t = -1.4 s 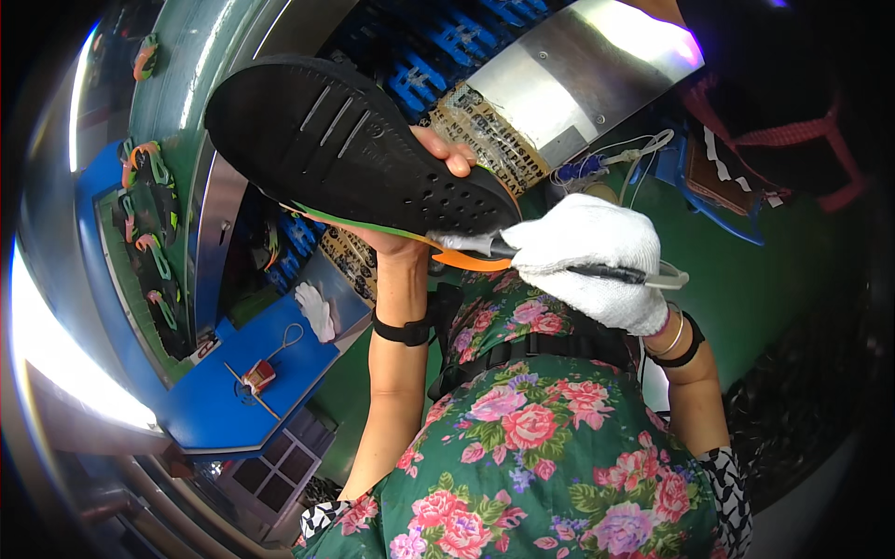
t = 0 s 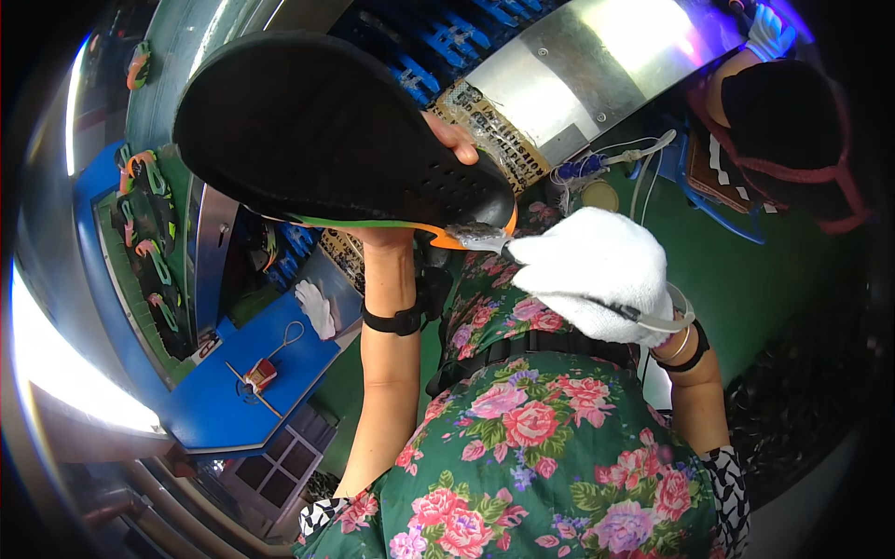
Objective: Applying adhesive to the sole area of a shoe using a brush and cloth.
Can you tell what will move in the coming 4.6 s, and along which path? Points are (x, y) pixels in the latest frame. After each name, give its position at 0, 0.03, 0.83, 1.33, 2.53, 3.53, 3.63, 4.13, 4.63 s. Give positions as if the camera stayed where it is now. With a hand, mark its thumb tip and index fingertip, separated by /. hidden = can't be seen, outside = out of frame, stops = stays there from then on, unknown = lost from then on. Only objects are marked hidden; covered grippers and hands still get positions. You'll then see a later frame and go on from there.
black shoe sole with orange and green trim: (336, 147) (335, 146) (347, 138) (322, 162) (330, 172) (417, 144) (434, 152) (483, 150) (505, 162)
glue brush with black handle and feed tube: (517, 252) (514, 253) (512, 252) (515, 247) (498, 286) (501, 266) (495, 307) (489, 271) (487, 262)
left hand: (284, 193)/(427, 131) (285, 193)/(429, 129) (271, 207)/(430, 116) (325, 201)/(402, 138) (335, 210)/(419, 156) (315, 157)/(468, 121) (310, 151)/(469, 100) (374, 118)/(504, 123) (449, 99)/(507, 126)
right hand: (540, 289)/(527, 276) (538, 290)/(525, 280) (539, 297)/(527, 287) (546, 292)/(527, 283) (530, 313)/(522, 311) (529, 302)/(505, 299) (526, 327)/(505, 327) (522, 303)/(494, 302) (517, 286)/(496, 284)

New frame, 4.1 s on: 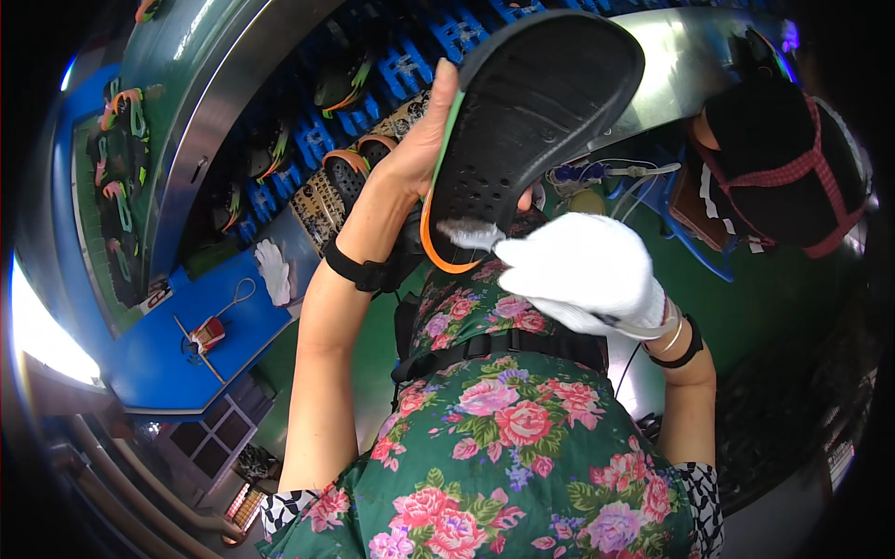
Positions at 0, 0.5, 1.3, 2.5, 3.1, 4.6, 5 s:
black shoe sole with orange and green trim: (515, 126) (525, 145) (478, 143) (451, 108) (405, 94) (459, 95) (509, 104)
glue brush with black handle and feed tube: (503, 247) (500, 238) (542, 179) (480, 149) (459, 221) (477, 250) (483, 245)
left hand: (412, 65)/(538, 107) (491, 68)/(531, 113) (427, 141)/(486, 136) (405, 127)/(509, 107) (354, 120)/(476, 67) (348, 107)/(497, 76) (404, 91)/(506, 101)
right hand: (528, 287)/(507, 280) (526, 269)/(508, 263) (555, 212)/(540, 188) (515, 201)/(501, 176) (492, 258)/(478, 231) (502, 292)/(478, 286) (508, 307)/(483, 283)

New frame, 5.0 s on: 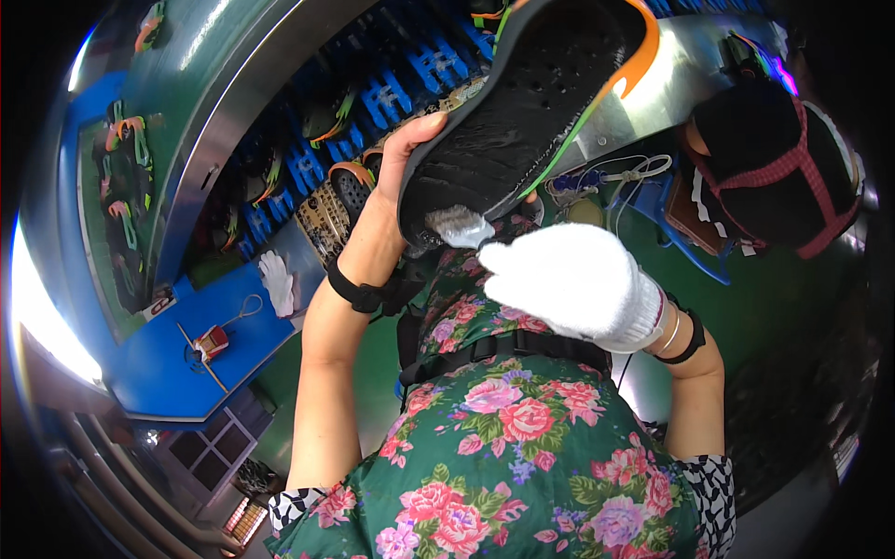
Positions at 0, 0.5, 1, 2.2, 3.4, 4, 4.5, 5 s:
black shoe sole with orange and green trim: (515, 119) (527, 123) (480, 91) (173, 72) stops
black shoe sole with orange and green trim: hidden hidden hidden hidden (420, 126) (489, 181) (490, 155) (493, 164)
glue brush with black handle and feed tube: (492, 247) (491, 255) (504, 239) (518, 172) (599, 190) (543, 180) (477, 180) (531, 142)
left hand: (419, 106)/(511, 116) (416, 116)/(487, 123) (392, 81)/(500, 78) (176, 130)/(214, 49) (407, 156)/(433, 136) (394, 169)/(484, 136) (408, 181)/(501, 158) (421, 161)/(500, 136)
right hand: (516, 305)/(494, 282) (526, 300)/(509, 280) (529, 258)/(527, 242) (526, 179)/(516, 162) (605, 208)/(616, 190) (560, 212)/(567, 203) (523, 246)/(507, 206) (555, 219)/(546, 186)

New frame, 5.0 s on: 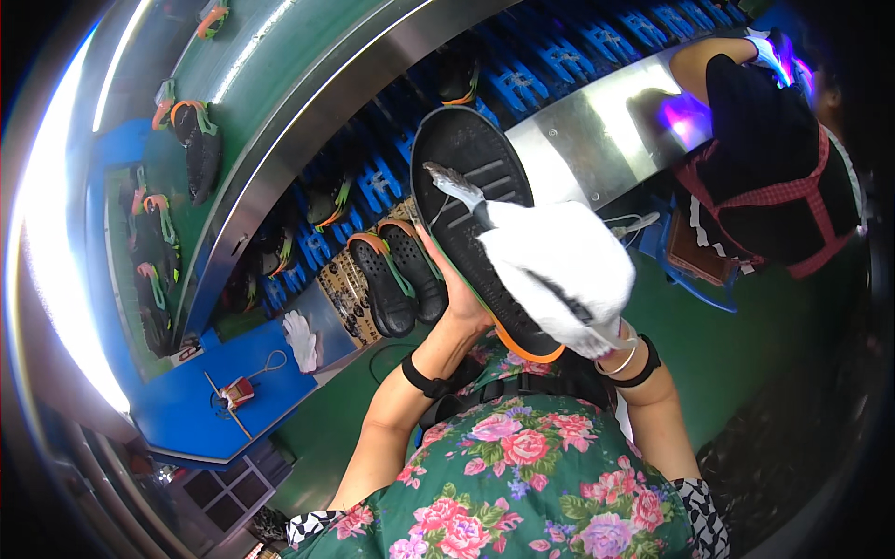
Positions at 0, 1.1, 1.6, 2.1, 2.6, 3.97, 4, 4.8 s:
black shoe sole with orange and green trim: (480, 231) (454, 206) (450, 199) (428, 199) (420, 199) (449, 170) (450, 169) (472, 160)
glue brush with black handle and feed tube: (485, 212) (488, 292) (508, 279) (514, 290) (528, 280) (556, 281) stops
left hand: (415, 234)/(485, 203) (397, 229)/(508, 225) (398, 222)/(493, 197) (358, 234)/(479, 188) (359, 225)/(465, 183) (436, 192)/(513, 192) (434, 193)/(514, 192) (423, 186)/(524, 167)
right hand: (516, 276)/(499, 248) (516, 325)/(503, 304) (529, 321)/(517, 307) (541, 314)/(533, 293) (549, 302)/(551, 291) (575, 309)/(571, 293) (577, 308)/(572, 293) (575, 323)/(570, 309)

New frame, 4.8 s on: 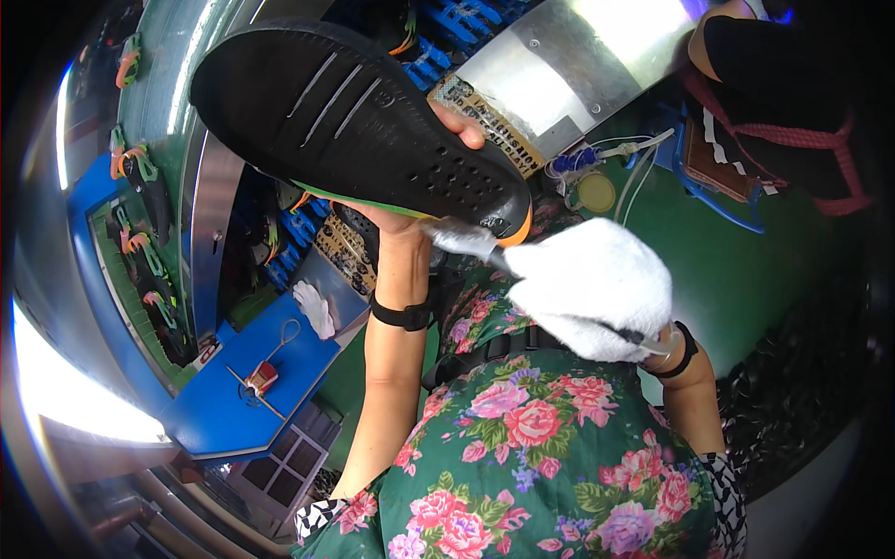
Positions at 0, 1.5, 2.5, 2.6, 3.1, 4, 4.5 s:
black shoe sole with orange and green trim: (364, 133) (374, 123) (373, 120) (381, 111) (443, 111) (542, 146) (508, 136)
glue brush with black handle and feed tube: (503, 260) (514, 256) (551, 232) (538, 245) (539, 269) (536, 264) (572, 128)
left hand: (312, 184)/(438, 119) (305, 167)/(441, 105) (341, 154)/(463, 114) (341, 144)/(487, 118) (383, 114)/(501, 117) (495, 75)/(543, 109) (470, 116)/(543, 132)
right hand: (532, 306)/(513, 297) (548, 299)/(538, 290) (576, 268)/(573, 263) (564, 266)/(563, 253) (575, 305)/(559, 289) (571, 298)/(548, 290) (596, 152)/(588, 123)

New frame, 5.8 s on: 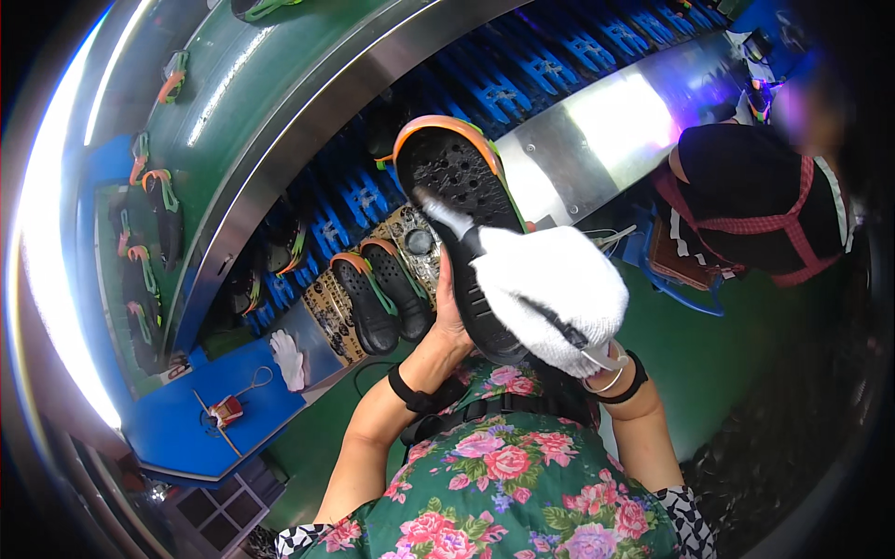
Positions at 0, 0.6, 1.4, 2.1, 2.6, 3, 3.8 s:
black shoe sole with orange and green trim: (464, 224) (436, 197) (413, 186) (430, 188) (477, 194) (514, 193) (485, 188)
glue brush with black handle and feed tube: (478, 240) (471, 258) (483, 289) (501, 327) (496, 325) (497, 339) (487, 336)
left hand: (423, 247)/(496, 230) (401, 214)/(487, 180) (377, 199)/(466, 157) (368, 197)/(478, 156) (396, 176)/(507, 166) (419, 179)/(501, 182) (403, 175)/(490, 165)
right hand: (499, 296)/(486, 266) (498, 303)/(481, 279) (510, 324)/(495, 310) (527, 342)/(522, 330) (529, 356)/(513, 341) (534, 374)/(512, 365) (516, 336)/(506, 320)

